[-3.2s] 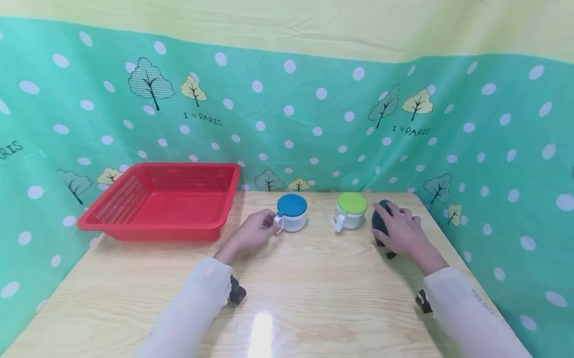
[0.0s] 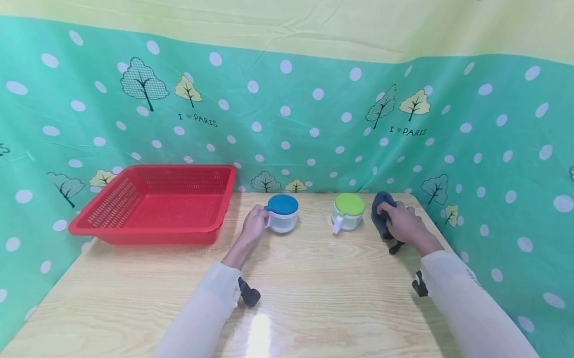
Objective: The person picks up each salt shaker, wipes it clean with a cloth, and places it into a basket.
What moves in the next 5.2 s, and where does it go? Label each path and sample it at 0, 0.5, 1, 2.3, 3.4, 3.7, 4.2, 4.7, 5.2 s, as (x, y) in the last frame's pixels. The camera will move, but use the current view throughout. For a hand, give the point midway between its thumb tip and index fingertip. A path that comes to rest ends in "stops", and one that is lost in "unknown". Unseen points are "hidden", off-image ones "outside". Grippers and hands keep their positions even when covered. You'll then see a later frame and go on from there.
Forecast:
blue-lidded salt shaker with handle: (283, 213) (284, 204) (285, 197) (278, 193) (277, 194) (274, 192) stops
dark blue-gray cloth: (381, 213) (379, 192) (345, 180) (304, 188) (302, 189) (299, 194) (290, 210) (288, 209) (296, 201)
left hand: (262, 215) (263, 208) (263, 202) (255, 198) (255, 198) (253, 198) stops
right hand: (381, 217) (379, 200) (346, 192) (306, 200) (303, 201) (303, 207) (294, 226) (292, 222) (302, 212)

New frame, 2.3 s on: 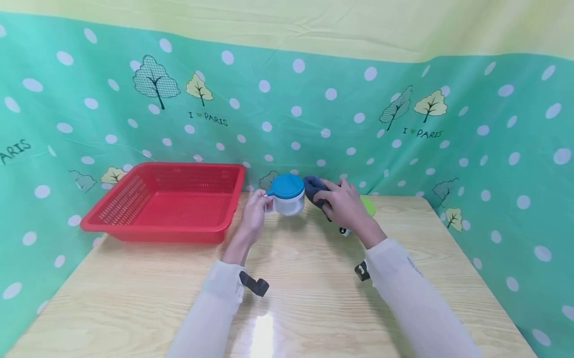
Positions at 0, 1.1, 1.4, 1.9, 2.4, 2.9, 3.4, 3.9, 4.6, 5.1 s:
blue-lidded salt shaker with handle: (288, 194) (287, 195) (284, 193) (283, 192) (282, 190) (281, 191) (287, 194) (292, 197) (299, 205) (301, 210)
dark blue-gray cloth: (317, 190) (315, 191) (312, 196) (302, 212) (301, 211) (310, 202) (316, 195) (317, 186) (315, 185) (312, 187)
left hand: (264, 198) (264, 199) (262, 199) (261, 199) (261, 198) (259, 198) (262, 200) (266, 202) (272, 207) (274, 209)
right hand: (316, 202) (313, 202) (313, 209) (304, 228) (302, 224) (312, 214) (320, 206) (320, 197) stops

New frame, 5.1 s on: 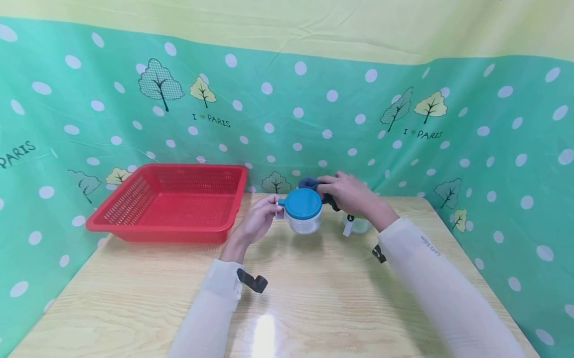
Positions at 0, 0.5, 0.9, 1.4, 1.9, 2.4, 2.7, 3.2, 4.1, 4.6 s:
dark blue-gray cloth: (314, 187) (315, 189) (318, 186) (316, 184) (315, 188) (309, 185) (309, 193) (308, 200) (302, 196) (302, 199)
right hand: (324, 201) (324, 203) (330, 197) (327, 198) (320, 205) (314, 202) (318, 211) (316, 217) (308, 213) (308, 216)

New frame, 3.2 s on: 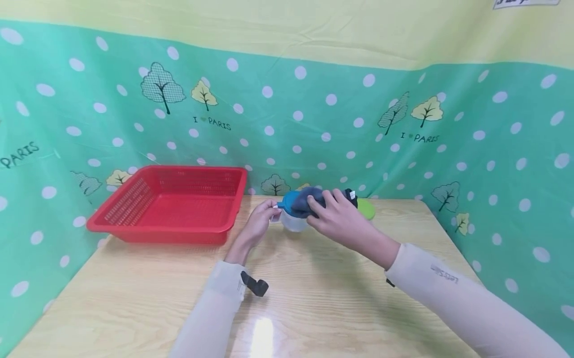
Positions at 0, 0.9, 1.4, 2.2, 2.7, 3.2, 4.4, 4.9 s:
blue-lidded salt shaker with handle: (293, 212) (294, 214) (293, 214) (294, 212) (288, 206) (289, 200) stops
dark blue-gray cloth: (307, 201) (301, 197) (300, 200) (300, 192) (307, 205) (299, 219) (293, 232) (293, 224)
left hand: (275, 211) (275, 211) (275, 211) (273, 209) (269, 207) (269, 204) stops
right hand: (315, 218) (307, 214) (306, 217) (304, 209) (314, 223) (303, 237) (299, 247) (300, 240)

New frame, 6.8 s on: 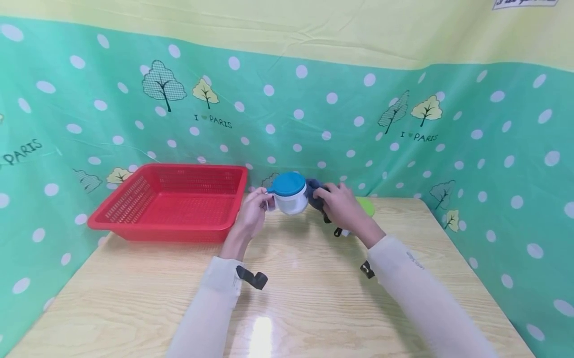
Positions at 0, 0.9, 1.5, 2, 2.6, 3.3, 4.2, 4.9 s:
dark blue-gray cloth: (316, 195) (305, 213) (305, 212) (310, 210) (310, 209) (307, 213) (299, 219) (316, 204)
right hand: (316, 201) (305, 220) (302, 221) (304, 218) (305, 215) (304, 221) (299, 231) (314, 211)

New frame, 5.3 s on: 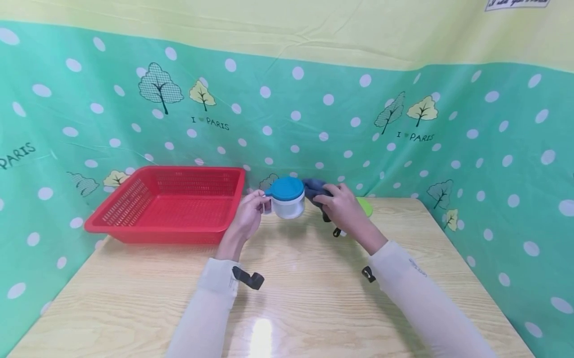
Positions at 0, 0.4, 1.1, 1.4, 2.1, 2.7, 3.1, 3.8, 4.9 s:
blue-lidded salt shaker with handle: (287, 197) (284, 195) (285, 193) (289, 196) (295, 201) (295, 200) (289, 191) (280, 184) (200, 178)
dark blue-gray cloth: (316, 193) (312, 196) (314, 195) (317, 188) (318, 190) (320, 209) (310, 216) (299, 218) (368, 196)
left hand: (263, 200) (260, 199) (260, 200) (263, 201) (269, 203) (268, 201) (262, 198) (256, 192) (177, 182)
right hand: (315, 203) (312, 208) (315, 206) (318, 197) (318, 198) (318, 215) (309, 220) (304, 228) (373, 205)

